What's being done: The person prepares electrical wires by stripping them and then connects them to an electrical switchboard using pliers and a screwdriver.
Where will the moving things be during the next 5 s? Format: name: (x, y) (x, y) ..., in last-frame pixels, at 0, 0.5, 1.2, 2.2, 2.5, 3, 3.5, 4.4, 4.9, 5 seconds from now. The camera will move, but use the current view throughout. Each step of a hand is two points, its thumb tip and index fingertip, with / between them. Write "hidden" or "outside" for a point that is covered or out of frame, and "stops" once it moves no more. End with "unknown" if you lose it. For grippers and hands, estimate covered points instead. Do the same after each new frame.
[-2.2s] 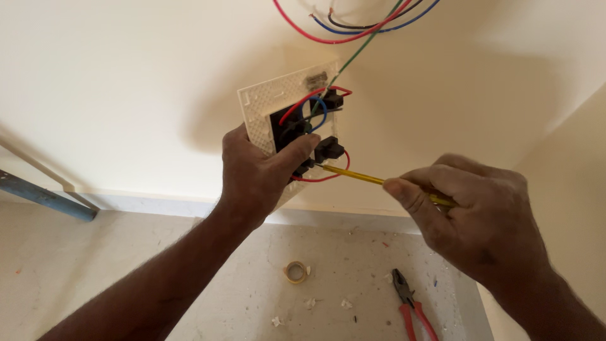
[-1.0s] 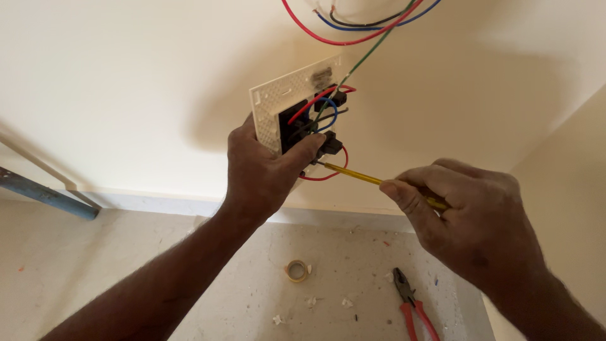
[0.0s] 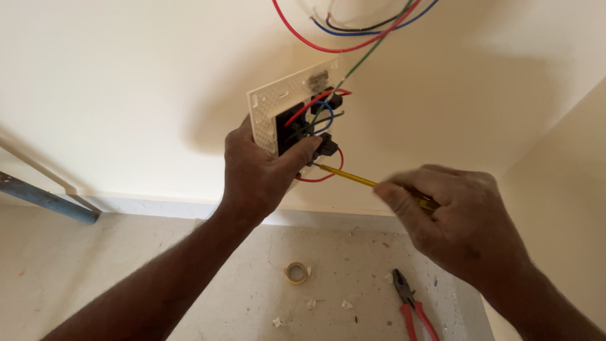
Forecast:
white switchboard with black sockets: (298, 123) (295, 124) (297, 121) (306, 106) (316, 117) (316, 120) (315, 126) (341, 178) (361, 209) (362, 195)
yellow screwdriver: (379, 186) (376, 186) (371, 189) (371, 190) (366, 199) (372, 203) (362, 204) (406, 219) (475, 220) (506, 179)
left hand: (314, 141)/(302, 121) (313, 143)/(301, 121) (313, 144)/(300, 119) (321, 137)/(313, 100) (326, 150)/(322, 111) (325, 155)/(319, 127) (322, 157)/(316, 127) (320, 116)/(343, 152) (349, 140)/(363, 168) (343, 139)/(361, 163)
right hand: (378, 193)/(393, 186) (374, 194)/(390, 184) (370, 201)/(386, 189) (379, 202)/(393, 196) (374, 207)/(378, 214) (372, 208)/(383, 206) (368, 205)/(375, 207) (415, 224)/(423, 236) (453, 228)/(461, 207) (471, 216)/(476, 195)

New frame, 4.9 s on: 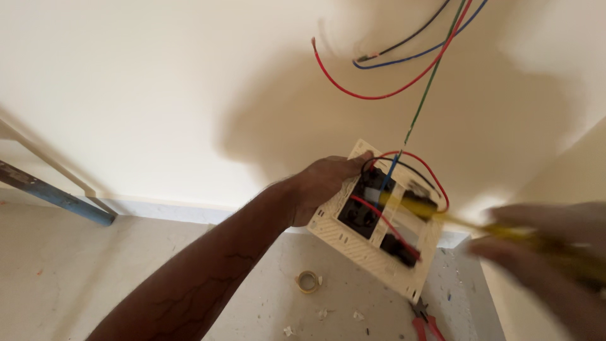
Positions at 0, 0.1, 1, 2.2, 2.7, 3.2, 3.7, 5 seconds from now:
white switchboard with black sockets: (381, 218) (381, 204) (418, 208) (404, 182) stops
yellow screwdriver: (492, 230) (522, 192) (465, 134) (426, 110) outside outside outside (475, 73)
black wire: (413, 36) (413, 36) (413, 36) (413, 36) outside outside outside outside
left hand: (369, 151)/(380, 178) (362, 150)/(379, 173) (404, 203)/(407, 171) (417, 255)/(434, 238) (398, 179)/(427, 172) (392, 129)/(406, 134) (407, 139)/(416, 147) (382, 152)/(391, 158)
right hand: (470, 237)/(477, 218) (488, 226)/(492, 206) (447, 160)/(452, 152) (391, 128)/(403, 113) (429, 22)/(420, 12) outside outside (428, 96)/(417, 106)

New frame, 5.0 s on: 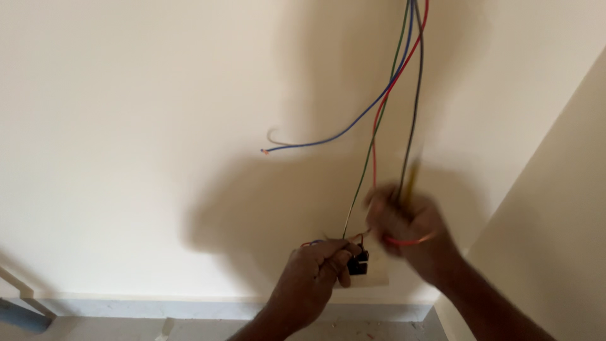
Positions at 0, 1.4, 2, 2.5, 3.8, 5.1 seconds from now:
yellow screwdriver: (410, 185) (440, 300) outside (426, 330) outside (434, 335)
black wire: (415, 118) (398, 166) (389, 175) (383, 178) (372, 171) (373, 172)
left hand: (345, 251)/(353, 254) (368, 294)/(368, 292) (367, 281)/(379, 282) (364, 286)/(374, 292) (365, 287)/(364, 291) (356, 287)/(368, 292)
right hand: (377, 202)/(369, 209) (387, 300)/(388, 287) (391, 299)/(399, 285) (387, 300)/(393, 296) (386, 299)/(394, 291) (387, 313)/(398, 294)

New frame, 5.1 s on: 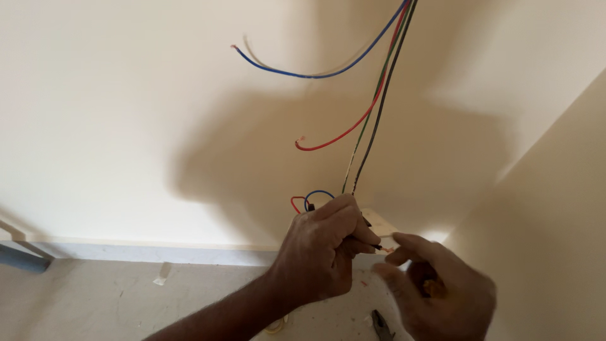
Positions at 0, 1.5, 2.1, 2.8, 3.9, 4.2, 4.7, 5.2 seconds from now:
white switchboard with black sockets: (365, 220) (365, 220) (365, 220) (365, 220) (365, 220) (365, 220) (372, 229) (345, 207)
yellow screwdriver: (431, 287) (443, 255) (410, 323) (442, 317) (450, 258) (451, 247) (399, 327) (355, 275)
black wire: (381, 109) (381, 112) (380, 114) (380, 115) (390, 117) (401, 117) (413, 115) (413, 115)
left hand: (351, 236)/(363, 241) (352, 238)/(359, 248) (354, 241)/(362, 247) (347, 241)/(363, 246) (366, 252)/(358, 252) (363, 248)/(358, 253) (311, 232)/(297, 206) (306, 217)/(319, 190)
right hand: (382, 263)/(396, 244) (393, 255)/(390, 254) (388, 258)/(397, 255) (382, 264)/(394, 250) (380, 253)/(402, 240) (393, 240)/(420, 214) (367, 279)/(376, 270) (370, 302)/(357, 272)

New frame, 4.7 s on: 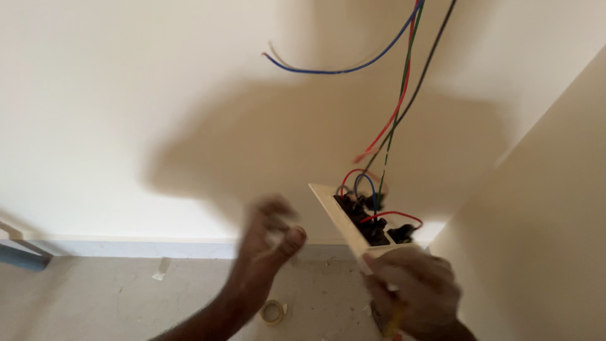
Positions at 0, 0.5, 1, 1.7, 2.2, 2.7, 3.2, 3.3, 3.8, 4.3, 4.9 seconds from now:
white switchboard with black sockets: (365, 223) (338, 202) (331, 204) (329, 204) (326, 207) (325, 209) (322, 210) (323, 210) (323, 209) stops
yellow screwdriver: (395, 320) (352, 269) (391, 247) (393, 241) (390, 239) (393, 239) (399, 235) stops
left hand: (304, 227)/(290, 201) (300, 213)/(312, 185) (300, 204)/(306, 186) (298, 203)/(307, 182) (299, 206)/(309, 184) (302, 210)/(305, 187) (305, 211)/(308, 189) stops
right hand: (363, 273)/(371, 264) (367, 296)/(353, 266) (387, 257)/(391, 247) (391, 252)/(394, 246) (392, 244)/(398, 240) (392, 246)/(402, 238) (397, 244)/(400, 226) (401, 238)/(402, 231) (401, 236)/(405, 233) (403, 240)/(404, 237) (400, 239)/(402, 230)

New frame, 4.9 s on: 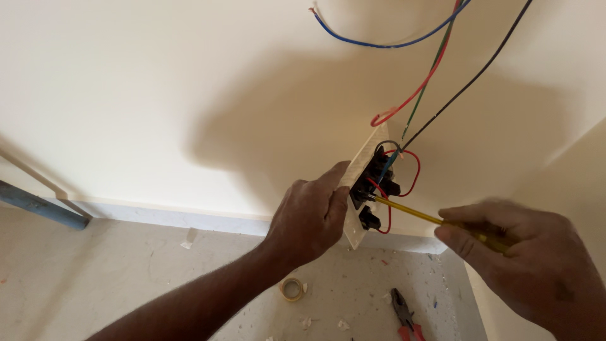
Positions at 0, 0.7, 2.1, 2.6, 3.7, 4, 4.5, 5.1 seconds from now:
white switchboard with black sockets: (370, 187) (374, 195) (365, 232) (365, 230) (360, 225) (360, 228) (357, 222) (342, 206)
yellow screwdriver: (441, 223) (469, 237) (407, 164) (386, 182) (371, 174) (368, 173) (417, 168) (432, 184)
black wire: (474, 79) (474, 79) (499, 69) (463, 76) (445, 82) (445, 81) (435, 75) (419, 73)
left hand: (347, 188)/(349, 166) (346, 185)/(359, 174) (350, 171)/(372, 195) (363, 173)/(374, 198) (358, 166)/(361, 193) (356, 168)/(363, 200) (350, 166)/(358, 185) (337, 155)/(344, 179)
right hand: (443, 226)/(444, 218) (482, 242)/(472, 230) (394, 172)/(385, 163) (408, 181)/(377, 170) (367, 178)/(367, 172) (372, 176)/(369, 175) (394, 204)/(422, 204) (419, 193)/(437, 189)

